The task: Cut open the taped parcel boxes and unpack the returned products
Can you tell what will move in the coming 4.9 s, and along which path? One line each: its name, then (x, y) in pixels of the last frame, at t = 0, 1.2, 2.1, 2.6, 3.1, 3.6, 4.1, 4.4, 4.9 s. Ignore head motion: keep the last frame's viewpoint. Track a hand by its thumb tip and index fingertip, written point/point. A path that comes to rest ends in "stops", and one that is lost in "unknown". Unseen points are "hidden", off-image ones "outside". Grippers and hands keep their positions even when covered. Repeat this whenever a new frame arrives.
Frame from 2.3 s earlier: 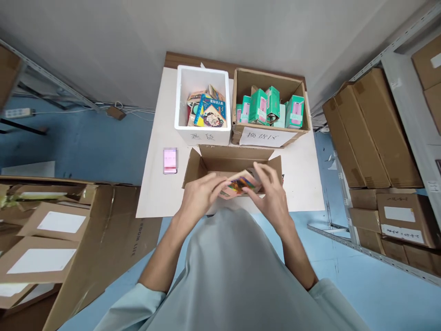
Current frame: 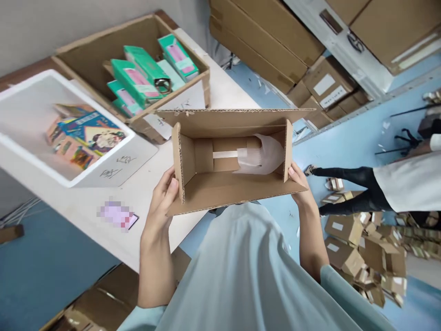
open cardboard box with packing paper: (233, 161) (294, 165) hidden hidden hidden hidden hidden hidden hidden
left hand: (179, 177)/(185, 163) (255, 166)/(250, 163) outside/(155, 330) outside outside outside outside outside outside
right hand: (288, 168)/(279, 158) (293, 147)/(288, 151) (163, 275)/(169, 258) outside outside outside unknown

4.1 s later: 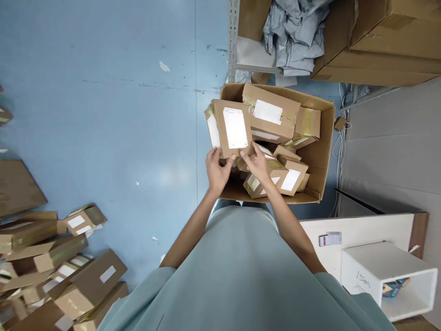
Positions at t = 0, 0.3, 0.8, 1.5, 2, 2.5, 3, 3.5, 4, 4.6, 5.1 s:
medium yellow-taped parcel with white labels: (230, 128) (249, 144) (285, 140) (323, 143) stops
medium parcel with overlapping white labels: (263, 181) (263, 181) (263, 181) (269, 177) (266, 175) (278, 171) (281, 171) (287, 177) (277, 170) (274, 169) (281, 169)
left hand: (235, 155)/(226, 148) (253, 164)/(244, 150) (292, 168)/(281, 147) (271, 170)/(261, 162) (258, 176)/(253, 175) (264, 179)/(264, 169) (265, 178)/(267, 168) (267, 169)/(261, 163) (258, 173)/(253, 161) (256, 174)/(252, 169) (241, 133)/(230, 125)

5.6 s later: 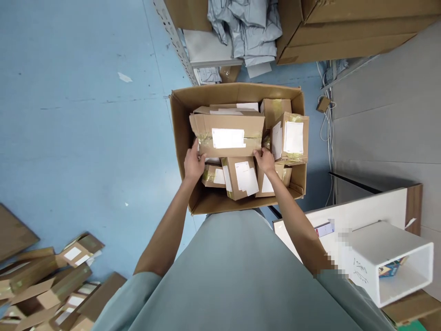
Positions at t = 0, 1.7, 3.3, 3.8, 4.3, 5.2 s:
medium yellow-taped parcel with white labels: (291, 138) (291, 138) (291, 138) (291, 138) (288, 137) (287, 105)
large long taped parcel: (228, 134) (224, 130) (224, 119) (224, 123) (204, 117) (204, 117)
left hand: (207, 152)/(197, 140) (199, 142)/(195, 142) (191, 142)/(177, 123) (204, 139)/(194, 127) (262, 160)/(262, 151) (249, 155)/(249, 151)
right hand: (253, 150)/(256, 151) (247, 139)/(254, 138) (265, 132)/(264, 132) (249, 144)/(252, 138) (290, 151)/(295, 147) (297, 134)/(294, 134)

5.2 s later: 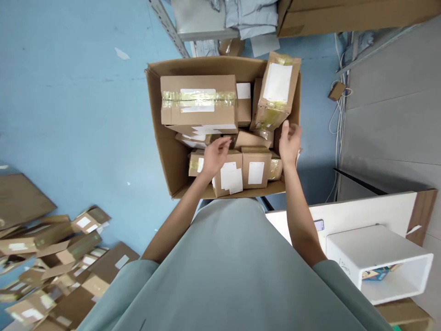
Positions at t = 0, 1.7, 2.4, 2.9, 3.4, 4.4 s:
small oblong yellow-taped parcel: (197, 165) (197, 165) (199, 163) (180, 150) (203, 164) (211, 174)
small yellow-taped parcel: (256, 170) (256, 170) (256, 170) (256, 170) (256, 170) (238, 161)
left hand: (229, 142)/(231, 139) (173, 118)/(174, 107) (194, 168)/(190, 163) (167, 162)/(161, 145) (197, 163)/(191, 157) (234, 166)/(227, 158)
right hand: (284, 122)/(285, 123) (209, 144)/(214, 142) (213, 175)/(211, 151) (199, 165)/(194, 137) (215, 163)/(215, 157) (244, 157)/(250, 146)

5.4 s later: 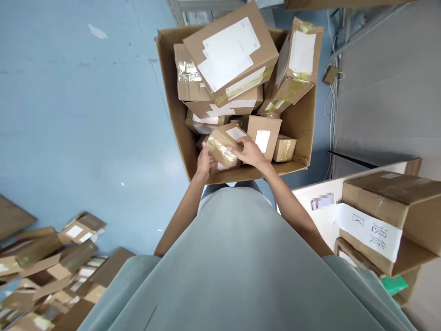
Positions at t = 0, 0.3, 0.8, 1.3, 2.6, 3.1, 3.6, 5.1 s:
small oblong yellow-taped parcel: (224, 158) (224, 158) (224, 158) (224, 158) (224, 158) (224, 156) (224, 153) (336, 267)
small yellow-taped parcel: (226, 145) (237, 152) (338, 198) (336, 248) (317, 236) stops
right hand: (227, 149)/(232, 143) (237, 142)/(242, 148) (333, 224)/(324, 208) (329, 261)/(320, 251) (268, 175)/(265, 168) (223, 160)/(224, 156) (226, 153)/(225, 150) (331, 292)/(329, 279)

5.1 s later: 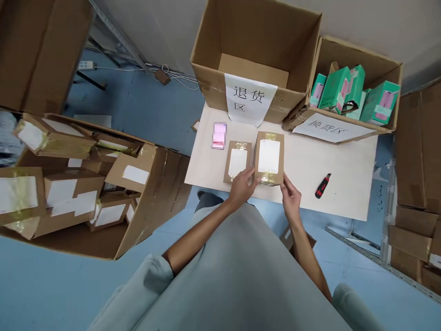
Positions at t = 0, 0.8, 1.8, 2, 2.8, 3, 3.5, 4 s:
medium parcel with overlapping white labels: (19, 196) (19, 196) (19, 196) (11, 198) (9, 160) (128, 145) (288, 174) (286, 173)
small oblong yellow-taped parcel: (269, 158) (262, 168) stops
left hand: (258, 178)/(259, 169) (198, 190)/(203, 181) (34, 233)/(28, 235) (31, 215)/(20, 222) unknown
right hand: (280, 183)/(281, 172) (225, 171)/(223, 166) (2, 196)/(27, 180) outside/(3, 166) outside (59, 131)/(80, 108) (301, 148)/(297, 140) (289, 153)/(282, 149)

